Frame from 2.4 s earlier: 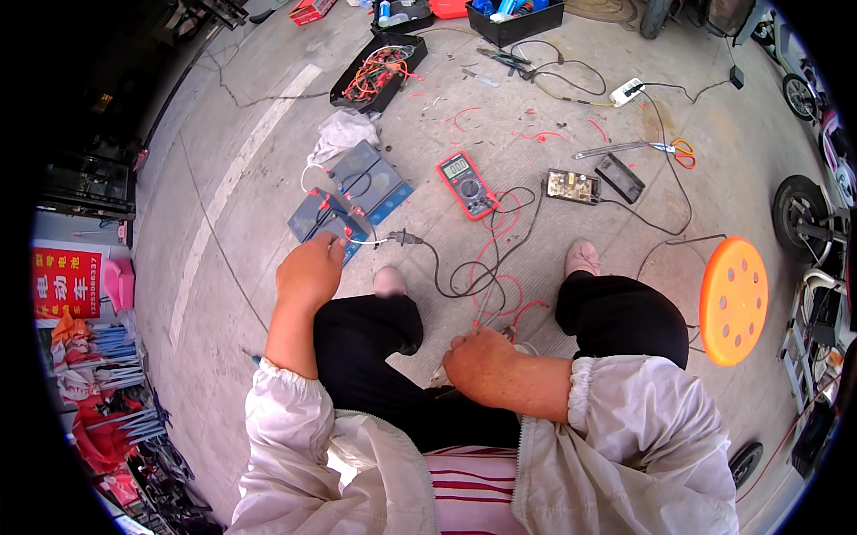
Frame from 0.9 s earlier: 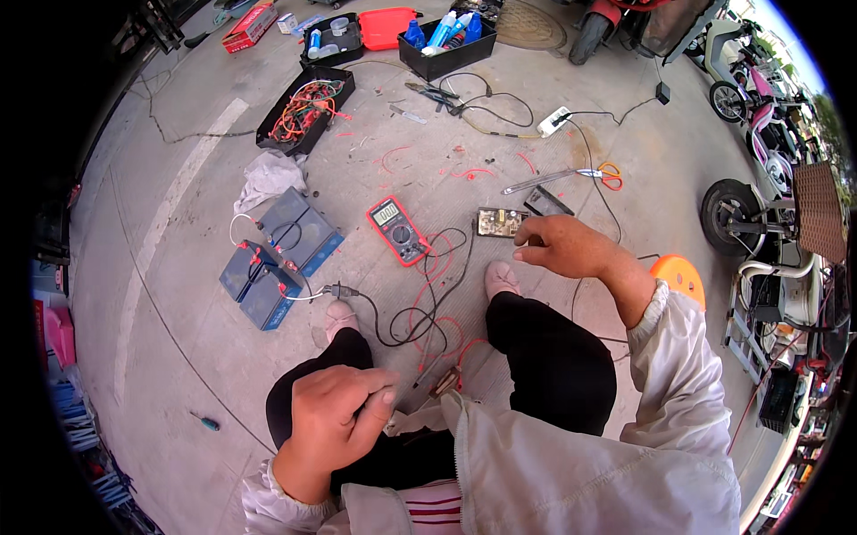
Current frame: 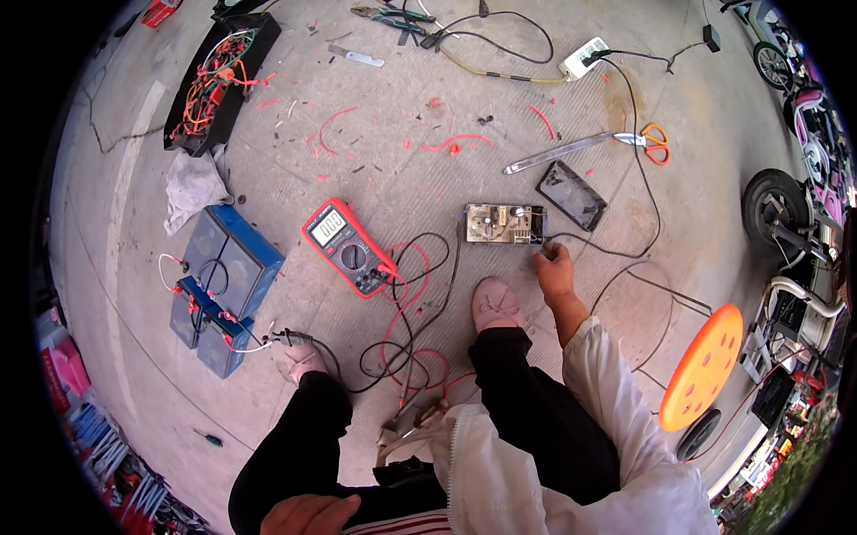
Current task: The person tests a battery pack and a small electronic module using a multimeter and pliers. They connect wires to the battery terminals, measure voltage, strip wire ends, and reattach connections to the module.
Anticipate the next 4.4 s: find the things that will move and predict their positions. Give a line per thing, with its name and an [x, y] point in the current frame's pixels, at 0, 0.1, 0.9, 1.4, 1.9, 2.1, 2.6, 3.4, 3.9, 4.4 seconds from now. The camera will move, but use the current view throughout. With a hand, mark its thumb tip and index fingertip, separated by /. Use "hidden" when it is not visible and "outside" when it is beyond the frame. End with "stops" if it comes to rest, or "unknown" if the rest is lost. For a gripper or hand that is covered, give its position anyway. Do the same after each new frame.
open black charger module with circuit board: [505, 223] [506, 223] [493, 225] [486, 219] [483, 221] [483, 221] [480, 225] [482, 226] [500, 242] [501, 228]
black charger output cable with plug: [423, 328] [423, 328] [423, 328] [423, 328] [423, 328] [423, 328] [423, 328] [423, 328] [423, 328] [406, 324]
left hand: outside/[354, 501] outside/[356, 500] outside/[339, 504] outside/[341, 506] outside/[337, 503] outside/[332, 499] outside/[330, 499] [343, 533]/[334, 494] [348, 534]/[346, 495] [432, 304]/[428, 295]
right hand: [536, 254]/[546, 244] [534, 249]/[542, 242] [540, 244]/[535, 243] [534, 239]/[528, 238] [537, 199]/[537, 203] [527, 192]/[526, 206] [535, 232]/[547, 199] [527, 253]/[528, 204] [534, 276]/[547, 232] [538, 266]/[549, 227]

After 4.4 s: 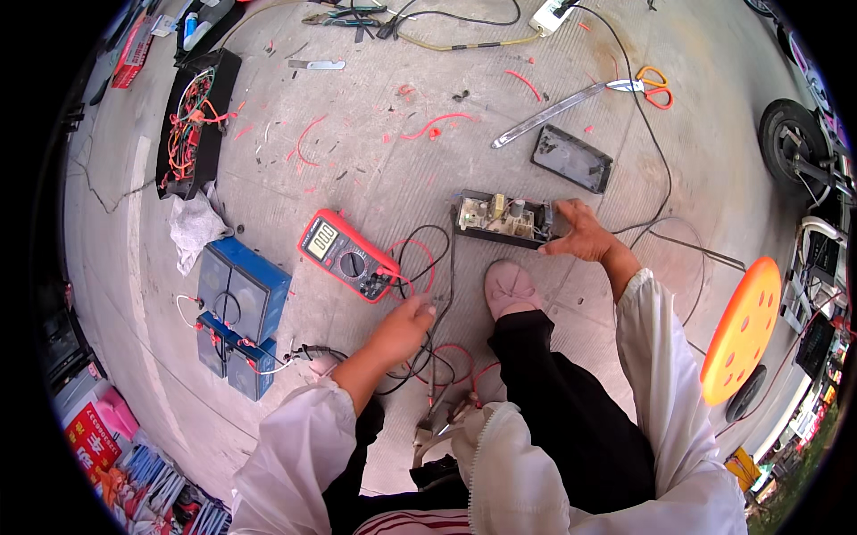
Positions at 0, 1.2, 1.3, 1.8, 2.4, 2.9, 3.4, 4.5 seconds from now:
open black charger module with circuit board: [503, 218] [515, 222] [517, 222] [516, 222] [518, 218] [519, 221] [519, 224] [507, 237]
black charger output cable with plug: [433, 325] [447, 302] [451, 300] [457, 302] [453, 304] [454, 308] [457, 306] [452, 318]
left hand: [436, 313]/[434, 303] [449, 275]/[455, 277] [451, 272]/[459, 275] [462, 275]/[467, 280] [463, 275]/[461, 282] [462, 281]/[460, 288] [464, 277]/[462, 285] [439, 317]/[440, 315]
right hand: [547, 255]/[555, 209] [561, 253]/[566, 204] [562, 252]/[567, 204] [561, 245]/[563, 199] [566, 240]/[567, 196] [572, 238]/[571, 202] [566, 247]/[564, 200] [617, 145]/[619, 122]

